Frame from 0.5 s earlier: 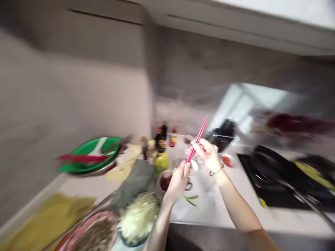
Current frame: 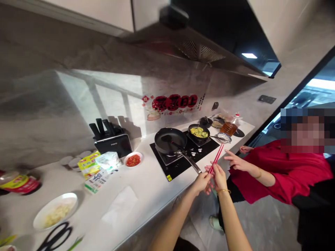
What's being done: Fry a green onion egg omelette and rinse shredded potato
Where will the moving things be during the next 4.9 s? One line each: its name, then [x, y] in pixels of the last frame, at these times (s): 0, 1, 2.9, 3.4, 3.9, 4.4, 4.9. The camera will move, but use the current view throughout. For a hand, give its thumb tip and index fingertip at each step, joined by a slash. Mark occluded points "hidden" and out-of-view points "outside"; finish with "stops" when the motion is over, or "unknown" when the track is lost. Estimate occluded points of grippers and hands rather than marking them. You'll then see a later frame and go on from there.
black spatula: [177, 146] [185, 140] hidden [180, 134] [188, 137] [184, 133] [181, 133]
pair of red chopsticks: [216, 160] [212, 120] stops
left hand: [212, 172]/[213, 178] [192, 160]/[194, 164] stops
right hand: [212, 164]/[210, 163] [191, 145]/[189, 145] unknown

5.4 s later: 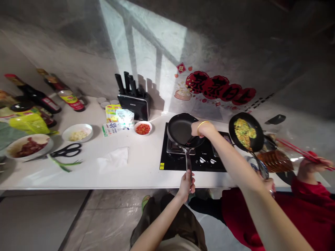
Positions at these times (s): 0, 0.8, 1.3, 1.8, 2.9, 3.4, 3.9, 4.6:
black spatula: [193, 137] [191, 139] [190, 131] [201, 139] [191, 139] [193, 135] [204, 142] [192, 131]
right hand: [195, 136]/[196, 136] [194, 144]/[195, 146] [192, 136]/[192, 136] [206, 133]/[206, 130] [197, 141]/[196, 141] [199, 136]/[198, 135] [214, 135]/[214, 134] [197, 133]/[196, 134]

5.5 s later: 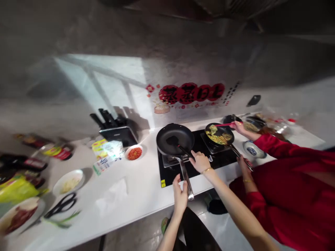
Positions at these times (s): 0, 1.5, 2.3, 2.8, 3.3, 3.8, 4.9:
large plastic jug of cooking oil: [273, 130] [293, 135] hidden hidden hidden outside [88, 191]
red oil jug cap: [292, 121] [292, 119] hidden hidden outside outside [76, 170]
white paper towel: [111, 196] hidden hidden hidden hidden hidden [83, 195]
left hand: [185, 178]/[180, 175] outside [331, 169]/[329, 172] outside unknown
right hand: [191, 158]/[191, 151] [325, 132]/[318, 125] unknown

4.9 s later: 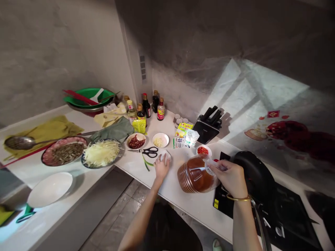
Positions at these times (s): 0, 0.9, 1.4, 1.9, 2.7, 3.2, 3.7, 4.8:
black spatula: hidden hidden [268, 180] [268, 180] [292, 207] [271, 221] [328, 222] outside
large plastic jug of cooking oil: [197, 174] [192, 167] stops
red oil jug cap: [216, 161] [207, 138] hidden hidden hidden hidden hidden hidden
left hand: [168, 161]/[166, 156] [188, 177]/[180, 158] [169, 171]/[169, 167] unknown
right hand: [209, 164]/[215, 172] [220, 156]/[219, 150] [220, 164]/[216, 159] [228, 166]/[226, 161] [312, 236]/[310, 232] outside outside outside

